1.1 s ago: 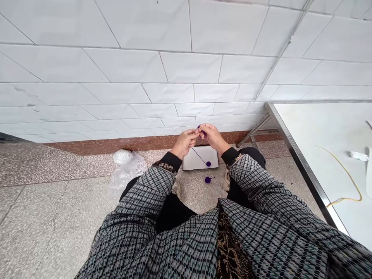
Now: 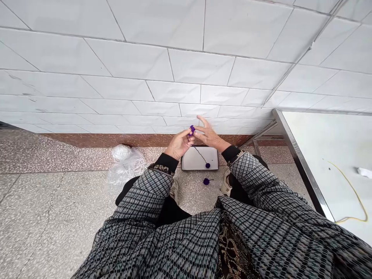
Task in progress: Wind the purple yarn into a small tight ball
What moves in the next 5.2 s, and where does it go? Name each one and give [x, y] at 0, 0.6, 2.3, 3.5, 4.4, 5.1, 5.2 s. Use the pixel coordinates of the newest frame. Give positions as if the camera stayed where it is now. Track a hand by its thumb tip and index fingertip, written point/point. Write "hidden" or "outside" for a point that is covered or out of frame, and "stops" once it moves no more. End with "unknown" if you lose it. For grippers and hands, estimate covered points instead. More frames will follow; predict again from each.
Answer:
purple yarn ball: [192, 130] [193, 131] [196, 132] [198, 132] [201, 138] [200, 135] [200, 142]
left hand: [194, 129]/[191, 131] [197, 135]/[194, 128] [196, 137]/[194, 133] [197, 139]/[195, 144] [198, 140]/[196, 145] [201, 145]/[199, 150] [197, 141]/[195, 145]
right hand: [189, 134]/[189, 131] [192, 128]/[193, 130] [194, 131]/[198, 130] [196, 132]/[200, 130] [201, 139]/[201, 137] [200, 136]/[202, 133] [201, 142]/[200, 140]

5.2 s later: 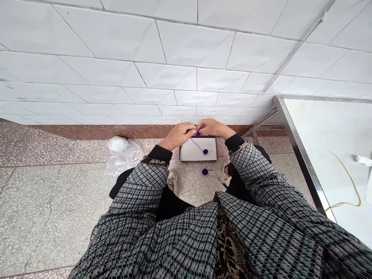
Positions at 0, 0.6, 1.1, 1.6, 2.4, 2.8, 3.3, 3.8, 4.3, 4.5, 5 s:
purple yarn ball: [198, 133] [198, 127] [197, 116] [196, 123] [195, 117] [190, 118] [193, 119] [197, 130] [200, 118] [194, 132] [198, 122]
left hand: [195, 131]/[193, 136] [198, 134]/[195, 139] [200, 135]/[198, 140] [194, 128]/[192, 133] [194, 123]/[193, 125] [190, 120]/[189, 124] [193, 122]/[191, 127] [193, 127]/[194, 131] [201, 136]/[197, 140] [191, 126]/[190, 130] [194, 128]/[195, 132]
right hand: [199, 133]/[198, 130] [198, 129]/[198, 126] [195, 118]/[200, 116] [193, 124]/[198, 121] [193, 116]/[199, 116] [192, 117]/[193, 119] [191, 122]/[193, 120] [198, 132]/[198, 129] [197, 120]/[201, 118] [196, 133]/[195, 129] [195, 126]/[199, 123]

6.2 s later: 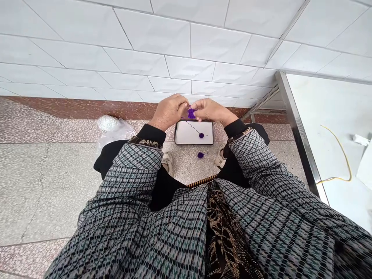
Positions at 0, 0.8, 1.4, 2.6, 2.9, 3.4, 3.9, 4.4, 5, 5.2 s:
purple yarn ball: [191, 113] [193, 108] [192, 112] [191, 114] [200, 93] [196, 97] [190, 113] [196, 107] [196, 101] [193, 115]
left hand: [184, 105]/[187, 108] [186, 108]/[187, 113] [186, 108]/[186, 112] [186, 107]/[185, 111] [197, 120]/[194, 125] [187, 110]/[188, 115] [183, 106]/[185, 110] [193, 117]/[192, 122] [195, 118]/[194, 124] [189, 111]/[190, 115]
right hand: [192, 116]/[190, 112] [189, 111]/[194, 107] [192, 116]/[193, 108] [191, 117]/[193, 109] [196, 94]/[202, 93] [188, 101]/[197, 96] [189, 116]/[192, 109] [193, 111]/[196, 104] [192, 104]/[195, 98] [192, 117]/[192, 112]

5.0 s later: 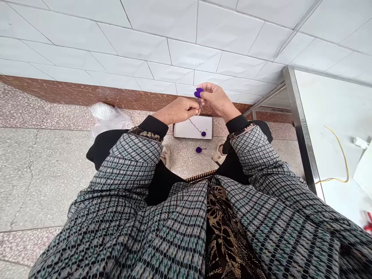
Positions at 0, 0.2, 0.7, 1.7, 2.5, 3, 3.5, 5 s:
purple yarn ball: [199, 93] [195, 108] [203, 85] [199, 92] [193, 63] [200, 67] [190, 92] [188, 91]
smaller purple yarn ball: [203, 133] [203, 134] [202, 137] [204, 134] [197, 107] [198, 108] [198, 108] [202, 120]
left hand: [197, 112]/[195, 117] [191, 104]/[191, 108] [198, 114]/[196, 119] [186, 101]/[186, 106] [190, 93]/[187, 99] [190, 89]/[186, 95] [184, 85]/[181, 91] [181, 85]/[177, 91]
right hand: [194, 96]/[198, 90] [194, 110]/[194, 105] [194, 87]/[204, 85] [190, 95]/[201, 88] [188, 66]/[194, 62] [194, 67]/[201, 67] [191, 94]/[191, 87] [189, 97]/[188, 89]

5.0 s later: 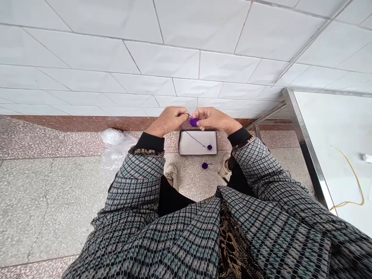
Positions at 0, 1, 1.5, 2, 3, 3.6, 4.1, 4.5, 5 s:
purple yarn ball: [194, 122] [198, 111] [205, 95] [206, 100] [199, 107] [203, 101] [213, 98] [202, 110] [206, 112]
smaller purple yarn ball: [209, 147] [198, 152] [195, 153] [191, 152] stops
left hand: [187, 117]/[184, 122] [195, 127]/[193, 132] [196, 127]/[194, 132] [190, 118]/[189, 124] [197, 127]/[195, 132] [197, 128]/[194, 132] [190, 123]/[189, 126] [197, 128]/[191, 132] [190, 119]/[187, 123]
right hand: [195, 126]/[194, 120] [196, 116]/[199, 110] [198, 99]/[206, 96] [198, 105]/[204, 100] [194, 110]/[201, 106] [198, 103]/[205, 99] [202, 101]/[208, 99] [199, 111]/[204, 108] [200, 115]/[205, 109]

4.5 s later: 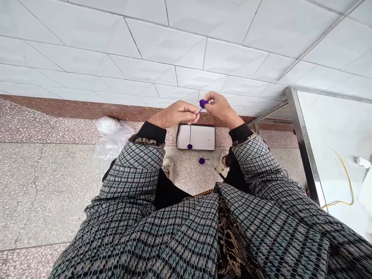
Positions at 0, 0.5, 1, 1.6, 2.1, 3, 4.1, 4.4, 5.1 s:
purple yarn ball: [203, 103] [209, 105] [200, 118] [198, 121] [202, 105] [204, 108] [204, 101] [200, 112] [197, 114]
smaller purple yarn ball: [189, 146] [189, 146] [189, 146] [180, 145] stops
left hand: [198, 121]/[192, 125] [192, 111]/[189, 115] [192, 115]/[190, 119] [193, 112]/[192, 117] [197, 121]/[196, 124] [188, 109]/[188, 115] [200, 121]/[197, 124] [189, 109]/[188, 114] [190, 109]/[188, 114]
right hand: [200, 105]/[206, 101] [202, 108]/[208, 102] [200, 123]/[199, 115] [199, 123]/[198, 118] [199, 107]/[203, 102] [197, 111]/[203, 102] [199, 103]/[205, 100] [197, 118]/[200, 110] [198, 117]/[196, 111]

